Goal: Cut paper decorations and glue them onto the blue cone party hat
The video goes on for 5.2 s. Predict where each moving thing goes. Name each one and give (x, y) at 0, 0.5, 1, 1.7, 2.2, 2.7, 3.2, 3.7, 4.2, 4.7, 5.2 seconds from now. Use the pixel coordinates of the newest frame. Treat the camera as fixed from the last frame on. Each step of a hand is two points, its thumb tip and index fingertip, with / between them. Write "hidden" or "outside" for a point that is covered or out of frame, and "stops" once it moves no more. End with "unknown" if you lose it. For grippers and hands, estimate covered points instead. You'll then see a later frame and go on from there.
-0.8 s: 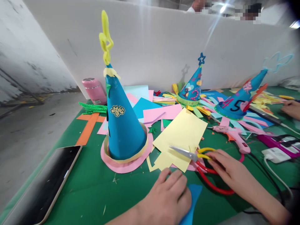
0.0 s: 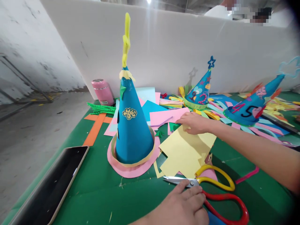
blue paper strip: (215, 219) (215, 220) (214, 219) (213, 221) (210, 222) (210, 222) (177, 161) (163, 161) (184, 198) stops
large yellow paper sheet: (187, 147) (188, 97) (170, 112) stops
white marker pen: hidden (186, 142) (186, 142) (184, 137) (186, 127) (190, 120) (184, 125) (179, 131) (199, 170) stops
clear marker cap: hidden (179, 136) (179, 136) (179, 134) (179, 121) (190, 110) (184, 111) (178, 117) (199, 153) stops
pink paper rectangle: (206, 173) (206, 173) (206, 173) (206, 173) (206, 173) (206, 173) (206, 173) (206, 173) (187, 158) (186, 159) (182, 118)
left hand: (205, 212)/(203, 212) (204, 209)/(204, 210) (203, 209)/(206, 206) (202, 208)/(206, 208) (205, 211)/(204, 208) (205, 212)/(203, 209) (186, 152)/(189, 143) (180, 156)/(185, 151) (205, 196)/(214, 195) (206, 199)/(217, 196) (205, 200)/(215, 196)
right hand: (187, 129)/(176, 125) (197, 82)/(195, 84) (175, 104)/(173, 104) (186, 139)/(188, 141) (189, 129)/(190, 130) (190, 119)/(189, 120) (185, 125)/(183, 127) (191, 132)/(188, 132) (203, 158)/(202, 151) (202, 152)/(203, 152) (197, 113)/(195, 114)

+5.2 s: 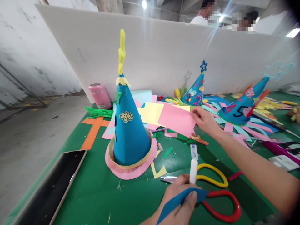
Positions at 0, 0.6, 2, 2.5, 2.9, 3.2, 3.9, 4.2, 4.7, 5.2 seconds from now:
blue paper strip: (180, 198) (179, 200) (192, 211) (192, 212) (191, 213) (192, 212) (195, 212) (199, 210) stops
white marker pen: (194, 167) (193, 169) (206, 182) (206, 183) (205, 181) (204, 180) (207, 183) stops
clear marker cap: (194, 152) (194, 154) (214, 171) (215, 172) (214, 170) (211, 169) (215, 173) (218, 174) stops
pink paper rectangle: (177, 119) (153, 120) stops
L-shaped yellow paper scrap: (158, 172) (158, 172) hidden hidden (184, 152) (188, 152) (199, 152) stops
green paper scraps: (169, 153) (169, 153) hidden (161, 137) (160, 139) (160, 141) (188, 144) stops
left hand: (199, 196)/(208, 193) (196, 196)/(206, 193) (202, 206)/(207, 202) (201, 207)/(208, 203) (199, 210)/(209, 203) (198, 210)/(207, 202) (198, 211)/(209, 204) (202, 212)/(208, 205) stops
right hand: (192, 114)/(190, 115) (165, 114)/(164, 111) (167, 151)/(163, 142) (165, 138)/(163, 134) (165, 136)/(161, 137) (163, 144)/(156, 138) (174, 136)/(171, 134) (163, 135)/(165, 135) (173, 146)/(168, 144) (164, 161)/(155, 147)

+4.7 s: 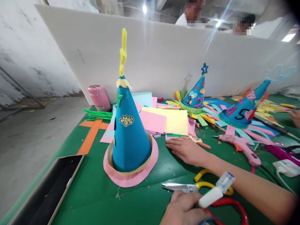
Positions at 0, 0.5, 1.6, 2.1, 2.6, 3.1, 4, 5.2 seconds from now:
blue paper strip: (206, 223) (205, 223) hidden hidden hidden outside outside outside
white marker pen: (215, 193) (214, 193) outside outside outside (225, 205) (211, 189) (210, 190)
clear marker cap: (225, 182) (224, 180) hidden hidden (261, 224) (241, 199) (222, 181) (222, 180)
blue cone party hat with pink brim and yellow topper: (129, 135) (129, 135) (127, 135) (139, 128) stops
orange pen: (202, 144) (202, 144) (202, 144) (202, 144) (202, 144) (202, 144) (200, 143) (169, 127)
left hand: outside/(215, 215) outside/(215, 215) outside outside outside/(219, 218) outside/(219, 218) (202, 216)/(205, 204) (204, 217)/(206, 203)
right hand: (175, 150)/(170, 149) (166, 167)/(157, 152) (155, 185)/(143, 183) (157, 190)/(161, 188) (194, 161)/(184, 156) (229, 189)/(217, 184) (210, 147)/(205, 143) (184, 130)/(182, 128)

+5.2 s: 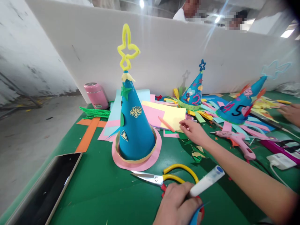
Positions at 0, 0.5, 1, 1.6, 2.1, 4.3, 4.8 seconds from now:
blue paper strip: (195, 216) (192, 217) (194, 218) (193, 218) (193, 218) (161, 175) (127, 194)
scissors with red and yellow handles: (161, 180) (161, 180) (161, 180) (161, 180) (161, 180) (161, 180) (170, 179)
white marker pen: (205, 182) (202, 180) (204, 182) (203, 182) (204, 182) (174, 149) (150, 150)
clear marker cap: (216, 173) (211, 169) (216, 172) (215, 171) (216, 171) (169, 133) (144, 135)
L-shaped yellow paper scrap: (198, 152) (198, 152) (204, 159) (217, 172) (228, 185) hidden hidden
green paper scraps: (196, 157) (196, 157) (197, 159) (217, 177) (238, 196) hidden hidden
left hand: (198, 208)/(201, 195) (201, 212)/(202, 202) (200, 211)/(202, 203) (199, 212)/(201, 203) (199, 212)/(202, 203) (175, 166)/(177, 159) (153, 174)/(157, 166)
right hand: (181, 126)/(179, 125) (194, 137)/(192, 137) (183, 139)/(180, 137) (190, 163)/(179, 156) (226, 177)/(216, 169) (235, 185)/(228, 172) (191, 176)/(191, 178)

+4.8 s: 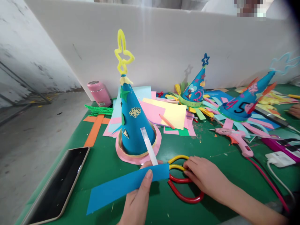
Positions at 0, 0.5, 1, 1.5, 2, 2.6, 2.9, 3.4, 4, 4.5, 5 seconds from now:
blue paper strip: (129, 184) (141, 173) (164, 173) (153, 167) (157, 171) (162, 153) (168, 155) (167, 156) stops
scissors with red and yellow handles: (168, 173) (203, 144) stops
white marker pen: (150, 148) (159, 147) (182, 151) (169, 147) (176, 151) (197, 151) (201, 150) (193, 153) (207, 144) (197, 152) (201, 149)
clear marker cap: (144, 133) (155, 133) (182, 136) (168, 134) (176, 135) (185, 134) (187, 134) (183, 136) (185, 139) (179, 156) (185, 174)
left hand: (151, 169)/(155, 161) (156, 166)/(162, 161) (181, 172)/(187, 171) (166, 166)/(172, 164) (171, 169)/(176, 167) (174, 153)/(182, 160) (194, 207)/(198, 195) (187, 192)/(182, 162) (187, 188)/(180, 162) (180, 161)/(177, 148) (183, 177)/(183, 171)
right hand: (188, 170)/(187, 172) (222, 153)/(223, 154) (181, 155)/(172, 157) (259, 116)/(287, 106) (175, 153)/(169, 147) (185, 150)/(186, 145) (188, 149)/(189, 146) (185, 149)/(184, 148) (203, 141)/(192, 138) (196, 149)/(184, 153) (191, 145)/(186, 139)

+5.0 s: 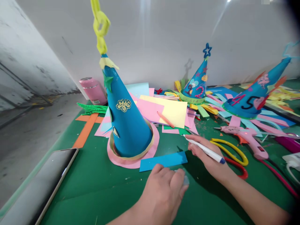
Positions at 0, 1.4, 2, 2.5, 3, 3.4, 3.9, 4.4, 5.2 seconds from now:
white marker pen: (205, 150) (191, 157) (196, 137) (186, 133) (193, 132) (194, 122) (185, 112) (188, 115) (193, 142)
left hand: (183, 185)/(184, 176) (179, 183)/(180, 177) (182, 184)/(182, 176) (188, 157)/(183, 150) (174, 137)/(175, 136) (176, 136)/(176, 136) (180, 142)/(177, 143) (181, 148)/(178, 149) (178, 150)/(176, 152)
right hand: (192, 145)/(186, 138) (184, 163)/(178, 147) (191, 138)/(188, 129) (187, 131)/(182, 129) (190, 131)/(186, 128) (191, 120)/(191, 115) (185, 112)/(184, 106) (183, 116)/(183, 111) (193, 139)/(187, 139)

